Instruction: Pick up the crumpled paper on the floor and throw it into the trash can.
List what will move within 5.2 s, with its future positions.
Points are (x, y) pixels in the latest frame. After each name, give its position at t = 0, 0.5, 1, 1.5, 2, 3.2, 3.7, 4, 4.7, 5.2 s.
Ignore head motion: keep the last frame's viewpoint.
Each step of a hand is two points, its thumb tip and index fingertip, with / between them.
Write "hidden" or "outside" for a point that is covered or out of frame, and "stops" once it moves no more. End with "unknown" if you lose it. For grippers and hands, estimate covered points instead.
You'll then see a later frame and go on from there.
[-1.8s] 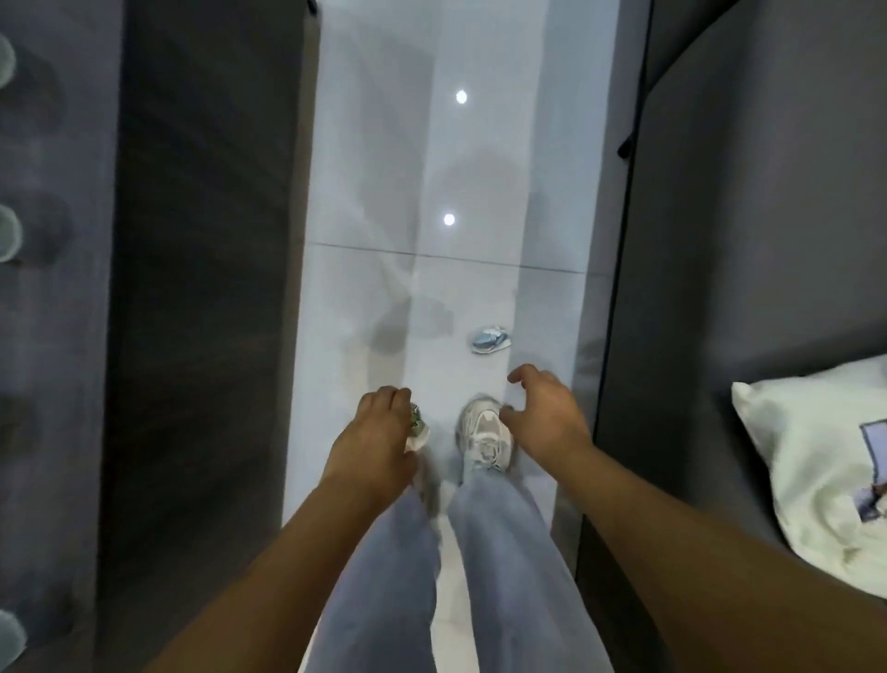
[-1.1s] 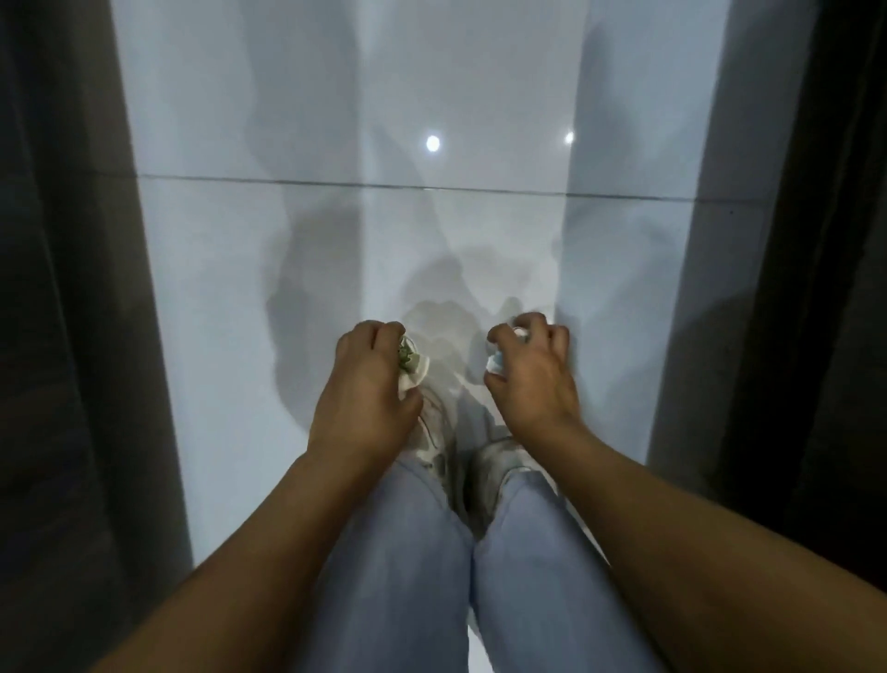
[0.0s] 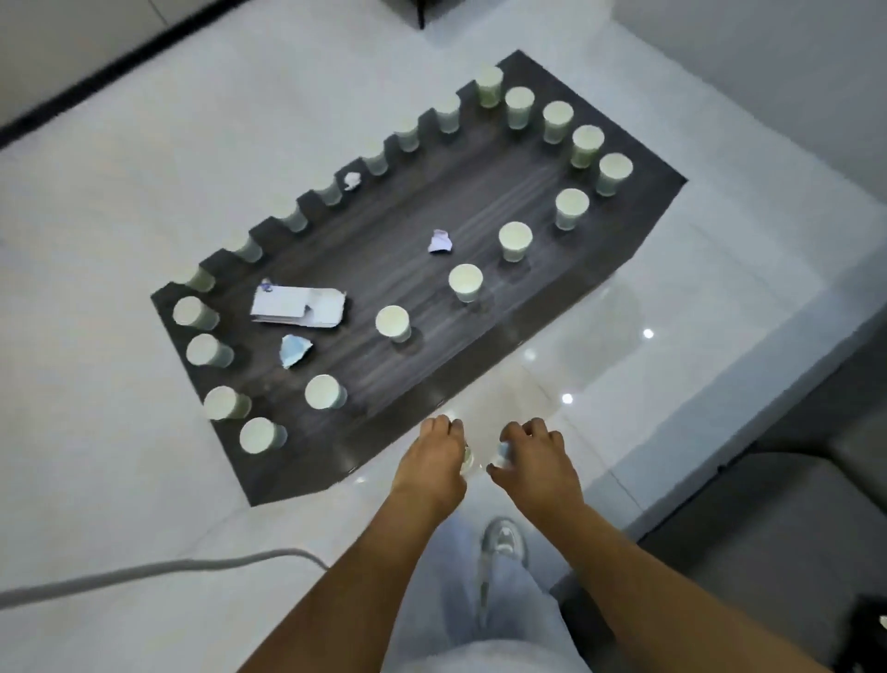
crumpled green and white paper: (467, 459) (245, 495) (9, 532) outside outside outside outside outside outside outside
crumpled blue and white paper: (502, 455) (235, 551) outside outside outside outside outside outside outside hidden
left hand: (460, 468)/(459, 414) (187, 634)/(183, 575) outside outside outside outside outside outside outside outside
right hand: (485, 456)/(500, 431) (214, 577)/(219, 534) outside outside outside outside outside outside outside outside

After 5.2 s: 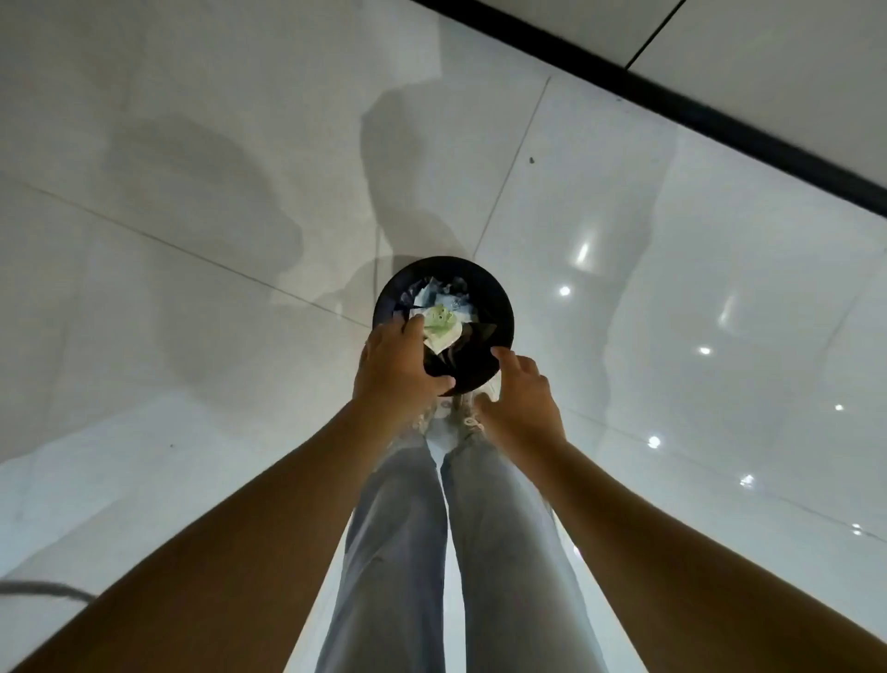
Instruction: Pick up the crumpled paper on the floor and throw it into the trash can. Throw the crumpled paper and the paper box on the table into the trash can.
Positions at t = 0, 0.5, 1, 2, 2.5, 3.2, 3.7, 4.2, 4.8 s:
left hand: (454, 374)/(425, 314) (542, 424)/(535, 360) outside outside outside outside outside outside outside
right hand: (485, 391)/(495, 340) (585, 458)/(586, 387) outside outside outside outside outside outside outside

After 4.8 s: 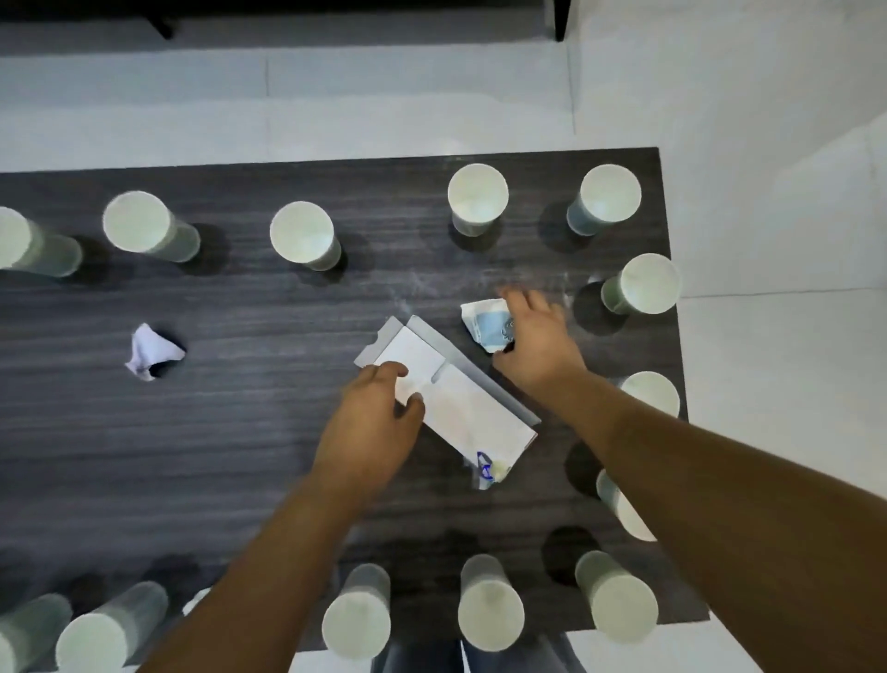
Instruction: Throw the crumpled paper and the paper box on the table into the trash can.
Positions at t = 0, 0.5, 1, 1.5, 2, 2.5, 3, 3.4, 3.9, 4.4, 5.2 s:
crumpled blue and white paper: (489, 323) (458, 334) (307, 409) (55, 470) outside (21, 521) outside outside outside outside outside
crumpled pale purple paper: (152, 350) (152, 350) (152, 350) (152, 350) (144, 356) (177, 467) outside outside outside outside outside
left hand: (416, 387)/(402, 362) (423, 370)/(409, 340) (310, 416)/(295, 390) (60, 475)/(47, 451) outside (11, 528)/(8, 493) outside outside outside outside unknown
right hand: (500, 354)/(504, 290) (455, 364)/(465, 294) (305, 449)/(305, 364) (84, 506)/(87, 412) (126, 384)/(118, 329) (152, 485)/(163, 449) outside outside outside outside unknown

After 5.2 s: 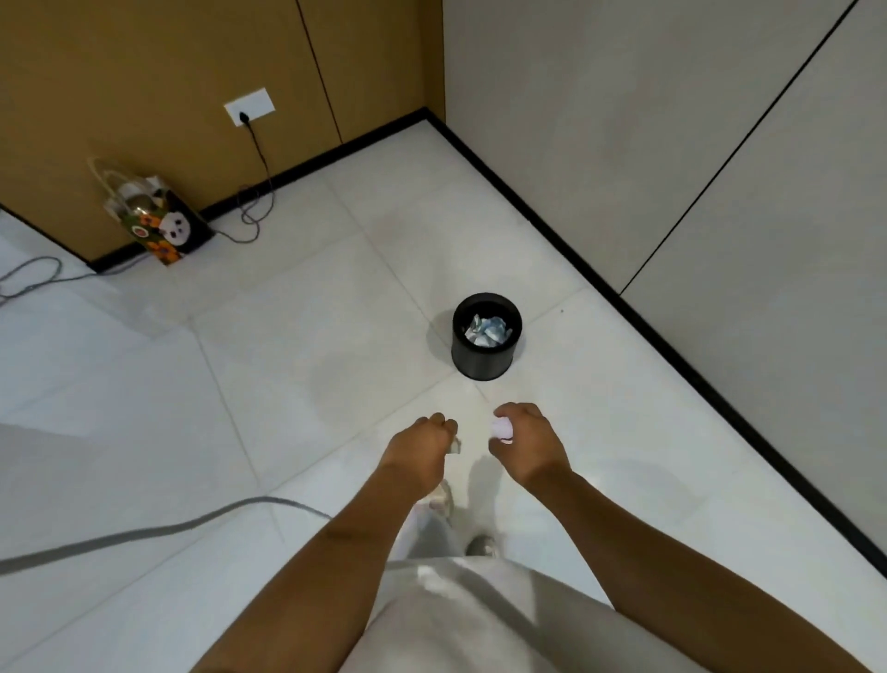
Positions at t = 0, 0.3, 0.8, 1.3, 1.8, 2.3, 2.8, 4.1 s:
crumpled pale purple paper: (502, 429) (507, 320) (513, 255) (492, 287) hidden hidden hidden hidden
left hand: (430, 446)/(448, 428) (455, 342)/(469, 328) (476, 270)/(483, 265) (474, 307)/(477, 298) (494, 307)/(490, 300) (476, 275)/(471, 271) (440, 258)/(434, 259) outside
right hand: (495, 441)/(496, 414) (500, 334)/(503, 318) (503, 266)/(507, 263) (488, 296)/(486, 285) (506, 308)/(502, 299) (491, 273)/(484, 262) (465, 240)/(442, 237) outside

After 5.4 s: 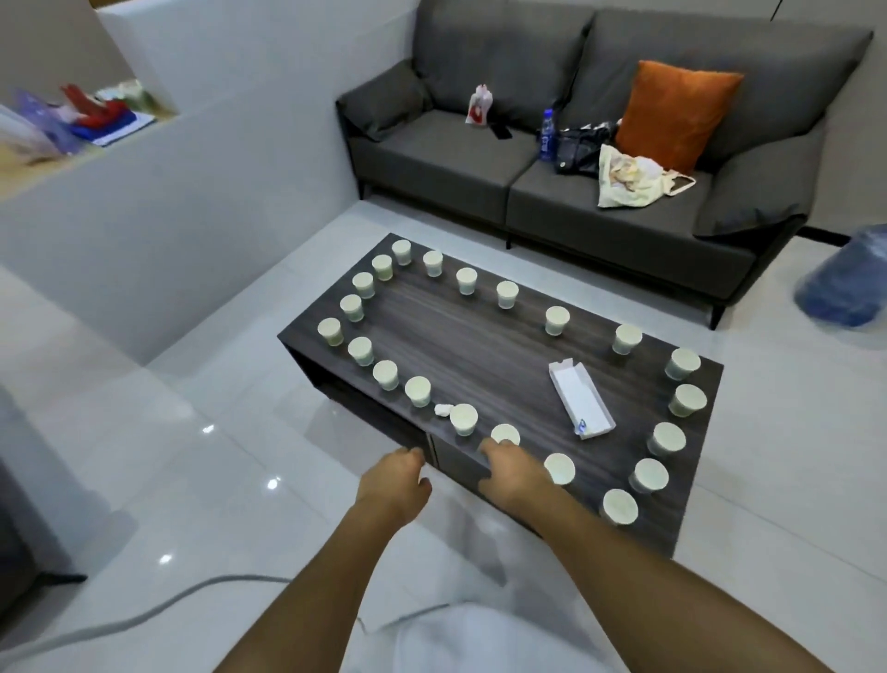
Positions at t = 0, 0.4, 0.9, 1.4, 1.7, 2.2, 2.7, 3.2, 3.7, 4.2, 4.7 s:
small crumpled white paper: (442, 409) (442, 409) (442, 409) (442, 409) (438, 409) (453, 356) (474, 363) (524, 372) (532, 379) (532, 363) (559, 438)
flattened white paper box: (581, 398) (581, 398) (581, 398) (581, 398) (581, 398) (581, 398) (581, 398) (580, 391) (563, 404) (576, 391) (586, 509)
left hand: (427, 470)/(421, 457) (396, 400)/(393, 392) (402, 358)/(402, 357) (423, 358)/(422, 359) (425, 361)/(423, 361) (437, 357)/(443, 348) (472, 369)/(481, 361) (524, 372)/(529, 367) (532, 379)/(539, 372) (528, 364)/(539, 359) (552, 434)/(572, 438)
right hand: (487, 477)/(485, 452) (454, 402)/(452, 386) (448, 369)/(448, 366) (444, 406)/(442, 397) (442, 404)/(440, 398) (448, 356)/(454, 351) (469, 359)/(478, 356) (570, 386)/(591, 375) (548, 404)/(586, 389) (558, 393)/(598, 377) (555, 488)/(625, 516)

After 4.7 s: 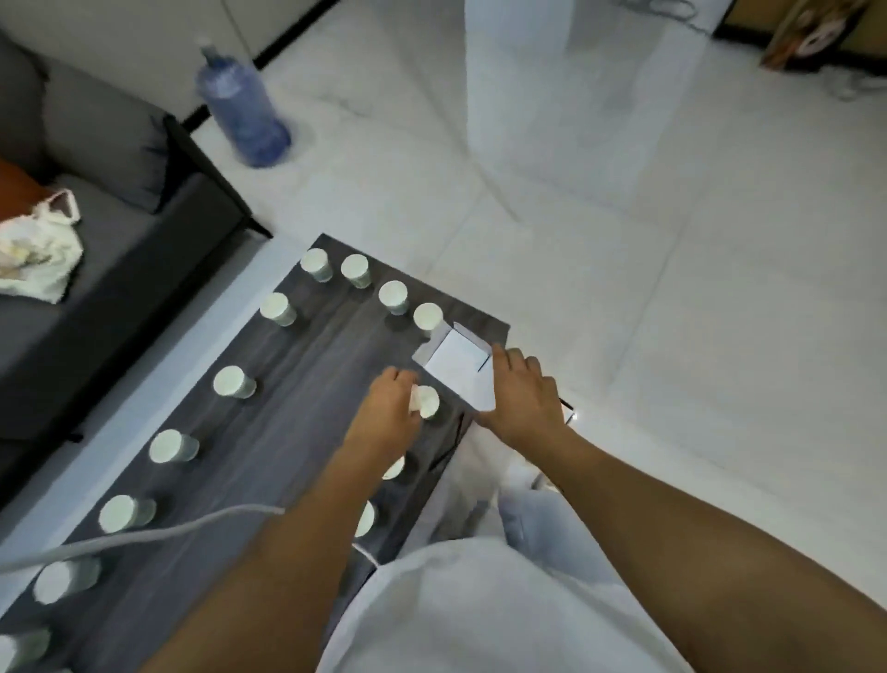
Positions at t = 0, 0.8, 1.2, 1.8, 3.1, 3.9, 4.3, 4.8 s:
small crumpled white paper: (414, 400) outside outside outside outside hidden hidden hidden
flattened white paper box: (484, 380) outside outside outside outside outside outside outside
left hand: (412, 407)/(415, 384) outside outside outside outside outside outside outside
right hand: (470, 410)/(495, 343) outside outside outside outside outside outside outside

